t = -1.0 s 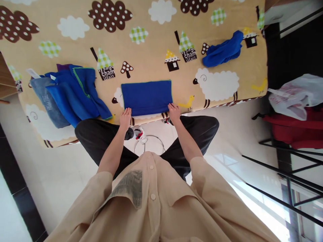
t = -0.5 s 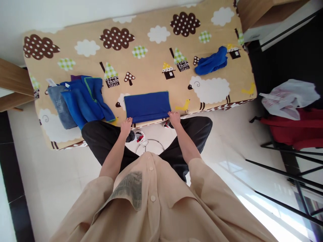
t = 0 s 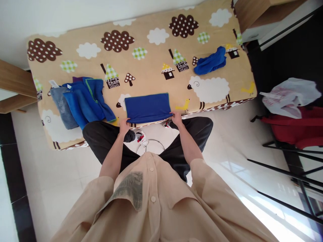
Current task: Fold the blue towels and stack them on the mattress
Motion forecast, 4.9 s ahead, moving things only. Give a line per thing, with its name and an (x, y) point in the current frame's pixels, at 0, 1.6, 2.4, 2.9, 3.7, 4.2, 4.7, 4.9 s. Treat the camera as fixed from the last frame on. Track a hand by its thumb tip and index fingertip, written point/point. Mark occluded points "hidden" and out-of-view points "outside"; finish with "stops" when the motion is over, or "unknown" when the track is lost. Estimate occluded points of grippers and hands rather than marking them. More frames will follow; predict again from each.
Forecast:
left hand: (127, 123)/(130, 118) (128, 120)/(127, 117) (132, 122)/(132, 114) (129, 122)/(132, 114) (127, 115)/(127, 118) stops
right hand: (173, 116)/(169, 113) (172, 113)/(173, 114) (169, 117)/(169, 110) (173, 115)/(169, 110) (171, 107)/(173, 112) stops

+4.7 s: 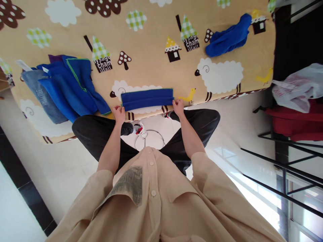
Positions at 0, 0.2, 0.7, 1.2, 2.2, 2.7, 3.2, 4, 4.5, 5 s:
blue towel with green trim: (147, 99) (147, 99) (147, 99) (148, 99) (147, 101) (147, 101) (147, 100) (147, 102) (132, 96) (110, 87)
left hand: (123, 106)/(123, 111) (124, 107)/(123, 111) (125, 109)/(124, 105) (130, 111)/(125, 103) (121, 102)/(121, 107) (122, 102)/(122, 106) (134, 111)/(130, 102) (129, 101)/(127, 102) (110, 89)/(108, 86) (87, 84)/(83, 79)
right hand: (173, 100)/(174, 105) (172, 100)/(174, 104) (173, 102)/(171, 99) (169, 105)/(171, 98) (173, 95)/(174, 102) (173, 96)/(173, 100) (159, 103)/(157, 96) (167, 103)/(163, 98) (144, 112)/(141, 107) (104, 108)/(107, 102)

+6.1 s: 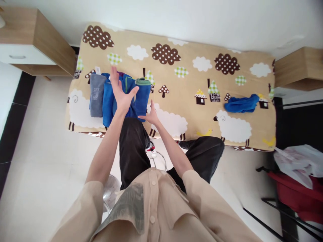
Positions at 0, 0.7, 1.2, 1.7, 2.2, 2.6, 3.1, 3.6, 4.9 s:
plain blue towel with white tag: (242, 104) (242, 104) (242, 104) (242, 104) (214, 115) (207, 138) (202, 143) (206, 149) (199, 141)
left hand: (136, 84)/(130, 77) (154, 107)/(155, 103) unknown
right hand: (137, 116)/(150, 99) (164, 125)/(163, 120) (222, 107)/(228, 106) (229, 101)/(229, 102) (225, 124)/(224, 125) (237, 157)/(234, 156) (220, 166)/(221, 161) (198, 160)/(202, 156) (245, 163)/(246, 152)

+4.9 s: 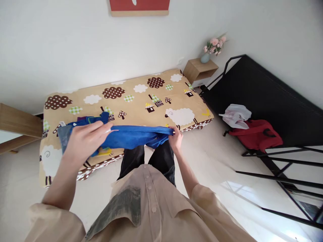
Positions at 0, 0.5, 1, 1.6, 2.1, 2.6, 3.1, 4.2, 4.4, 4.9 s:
plain blue towel with white tag: (136, 136) (107, 129) (115, 134) (134, 113) (149, 114) (146, 113) (144, 113) (147, 120) (143, 119) (143, 119)
right hand: (171, 135)/(168, 129) (168, 137)/(172, 137) (181, 137)/(188, 135) (197, 102)/(199, 102) (195, 91)/(195, 103) unknown

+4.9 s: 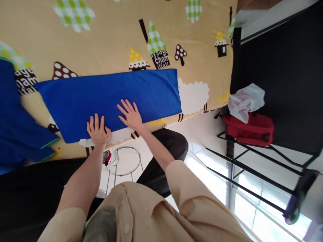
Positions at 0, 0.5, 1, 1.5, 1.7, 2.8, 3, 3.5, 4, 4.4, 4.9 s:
right hand: (119, 114)/(116, 103) (169, 99)/(172, 91) (169, 96)/(173, 90) (112, 102)/(109, 90) (133, 92)/(130, 81) (177, 60)/(173, 63) (158, 81)/(159, 72) (163, 99)/(165, 90) (176, 105)/(184, 95) (131, 123)/(133, 113) (131, 125)/(133, 114)

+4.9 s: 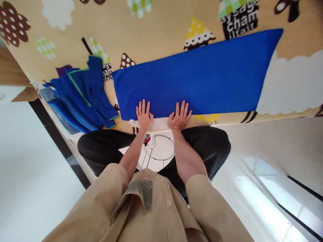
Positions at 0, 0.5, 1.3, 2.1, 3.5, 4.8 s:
plain blue towel with white tag: (184, 82) (184, 82) (184, 82) (184, 82) (184, 82) (170, 93)
left hand: (150, 113)/(149, 102) (176, 99)/(178, 86) (174, 110)/(180, 100) (123, 73)/(120, 62) (151, 151)/(153, 147) unknown
right hand: (173, 114)/(177, 103) (174, 112)/(178, 103) (173, 113)/(178, 104) (172, 113)/(176, 103) (171, 116)/(169, 119) (171, 113)/(169, 113)

